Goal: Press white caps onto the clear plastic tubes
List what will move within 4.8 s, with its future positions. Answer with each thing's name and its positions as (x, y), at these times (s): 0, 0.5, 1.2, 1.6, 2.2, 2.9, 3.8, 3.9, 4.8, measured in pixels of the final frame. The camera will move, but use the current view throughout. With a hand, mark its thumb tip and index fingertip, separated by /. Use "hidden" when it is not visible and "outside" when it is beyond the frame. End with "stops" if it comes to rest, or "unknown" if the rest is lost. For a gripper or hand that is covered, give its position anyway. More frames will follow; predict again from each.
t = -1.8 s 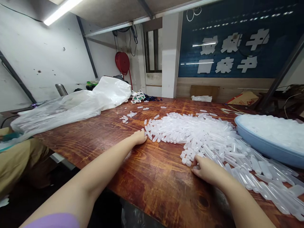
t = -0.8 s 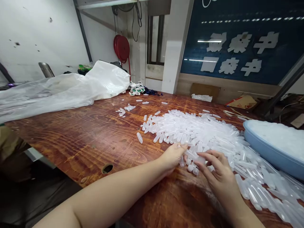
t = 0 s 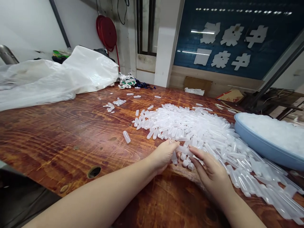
bunch of clear plastic tubes: (178, 153) (179, 146) (180, 148) (183, 150) (177, 145) (174, 144) (178, 150) stops
small white cap: (190, 153) (194, 152) (192, 153) (195, 158) (188, 144) hidden hidden hidden hidden
small white cap: hidden hidden hidden hidden hidden (191, 166) (183, 158) (185, 159) (185, 159)
left hand: (180, 142)/(180, 147) (182, 140)/(178, 144) (180, 140)/(177, 144) (184, 140)/(180, 148) (175, 135)/(175, 143) (174, 132)/(175, 139) (177, 137)/(177, 149) (178, 136)/(178, 148) (178, 135)/(175, 143)
right hand: (194, 161)/(188, 149) (192, 153)/(191, 148) (193, 147)/(193, 166) (195, 161)/(188, 149) (195, 156)/(190, 150) (192, 170)/(190, 172) (184, 162)/(181, 162) (187, 155)/(187, 171) (185, 156)/(183, 168)

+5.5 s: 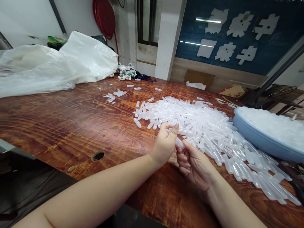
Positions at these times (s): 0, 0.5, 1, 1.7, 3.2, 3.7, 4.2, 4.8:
bunch of clear plastic tubes: (178, 137) hidden hidden (167, 152) hidden hidden hidden hidden
small white cap: hidden (189, 150) (187, 147) (177, 151) hidden hidden hidden hidden
right hand: (183, 140)/(180, 152) (187, 153)/(187, 150) (185, 149)/(185, 148) (178, 155)/(174, 149) (200, 145)/(198, 146) (201, 154)/(195, 154) (204, 158)/(197, 154) (201, 157)/(195, 155)

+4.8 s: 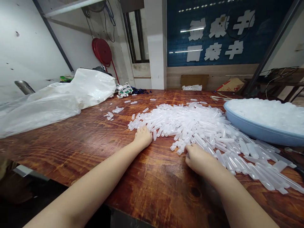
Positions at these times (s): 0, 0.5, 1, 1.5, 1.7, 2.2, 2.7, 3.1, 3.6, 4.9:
bunch of clear plastic tubes: hidden (143, 154) (143, 154) (144, 155) (142, 158) (147, 164) (163, 151) (162, 153) (162, 154) (159, 146)
small white cap: hidden (177, 149) (167, 155) (160, 157) (158, 160) (152, 161) (167, 149) (165, 152) (162, 153) hidden
right hand: (190, 155)/(186, 155) (177, 151)/(174, 150) (167, 157)/(162, 154) (159, 160)/(156, 155) (157, 164)/(155, 158) (153, 165)/(148, 160) (164, 151)/(165, 148) (162, 156)/(162, 153) (162, 152)/(166, 157) (193, 157)/(192, 158)

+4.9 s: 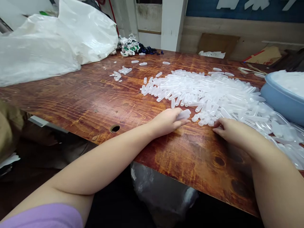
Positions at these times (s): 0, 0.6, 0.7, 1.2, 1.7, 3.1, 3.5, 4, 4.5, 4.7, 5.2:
bunch of clear plastic tubes: (183, 115) (179, 112) (179, 112) (180, 114) (182, 113) hidden (186, 122) (190, 116) (192, 115) (192, 117) (190, 124)
small white cap: hidden (189, 120) (189, 120) (187, 118) (197, 119) hidden hidden hidden hidden hidden hidden
small white cap: hidden hidden hidden hidden hidden hidden (209, 116) (199, 120) (199, 117) (198, 120) (196, 128)
left hand: (188, 122)/(182, 121) (187, 105)/(182, 118) (189, 107)/(182, 119) (187, 108)/(185, 117) (189, 109)/(185, 115) (167, 194)/(170, 190) (194, 110)/(191, 128) (197, 102)/(188, 114) (196, 103)/(187, 114) (195, 103)/(186, 114) (189, 106)/(182, 118)
right hand: (215, 130)/(214, 131) (191, 126)/(188, 122) (192, 126)/(188, 120) (195, 128)/(187, 117) (198, 113)/(193, 126) (206, 124)/(206, 122) (206, 119)/(204, 111) (200, 123)/(196, 118) (199, 116)/(197, 121) (201, 113)/(197, 127) (202, 112)/(191, 125)

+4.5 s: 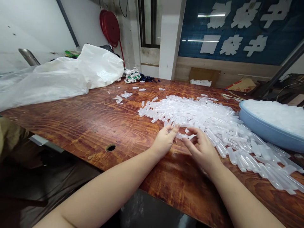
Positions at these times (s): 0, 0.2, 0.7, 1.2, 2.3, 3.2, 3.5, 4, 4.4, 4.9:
bunch of clear plastic tubes: (179, 136) (179, 138) (176, 144) hidden (177, 146) (173, 149) (171, 147) (160, 124) (158, 123) (171, 142)
small white cap: (185, 137) (185, 140) (180, 147) hidden hidden hidden hidden hidden hidden hidden
small white cap: hidden hidden hidden (188, 140) (185, 140) (178, 150) (176, 147) (162, 124) (159, 123) (167, 145)
small white cap: hidden hidden hidden hidden hidden hidden hidden hidden (191, 135) (182, 140)
left hand: (181, 126)/(176, 135) (180, 126)/(175, 135) (174, 129)/(170, 138) outside (176, 149)/(173, 151) (170, 153)/(169, 156) (171, 152)/(169, 156) (159, 127)/(156, 130) (153, 121)/(153, 122) (167, 145)/(175, 138)
right hand: (184, 136)/(185, 141) (186, 134)/(185, 147) (185, 133)/(179, 144) (189, 142)/(186, 142) (185, 143)/(181, 140) (176, 145)/(178, 153) (174, 148)/(177, 155) (185, 136)/(190, 133) (189, 136)/(190, 134) (181, 142)/(178, 139)

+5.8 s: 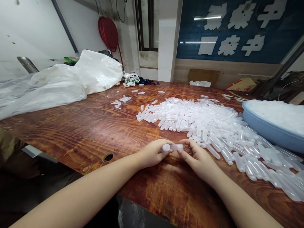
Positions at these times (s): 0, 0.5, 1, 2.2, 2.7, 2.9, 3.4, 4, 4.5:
bunch of clear plastic tubes: (171, 148) (184, 227) hidden hidden hidden hidden hidden hidden hidden
bunch of clear plastic tubes: hidden hidden hidden hidden (144, 117) (144, 123) (162, 162) (161, 155) (154, 155)
small white cap: hidden hidden (193, 148) (191, 154) (191, 154) (191, 154) (181, 154) (179, 157) (175, 158)
left hand: (171, 151)/(176, 149) (177, 224)/(184, 219) outside (144, 112)/(145, 114) (147, 118)/(145, 116) (148, 124)/(146, 123) (168, 171)/(163, 142) (164, 164)/(156, 152) (153, 161)/(152, 158)
right hand: (179, 148)/(179, 149) (198, 140)/(197, 141) (192, 150)/(193, 148) (189, 154)/(190, 155) (190, 154)/(191, 155) (190, 154)/(191, 156) (181, 155)/(178, 154) (179, 159)/(175, 156) (176, 161)/(171, 157)

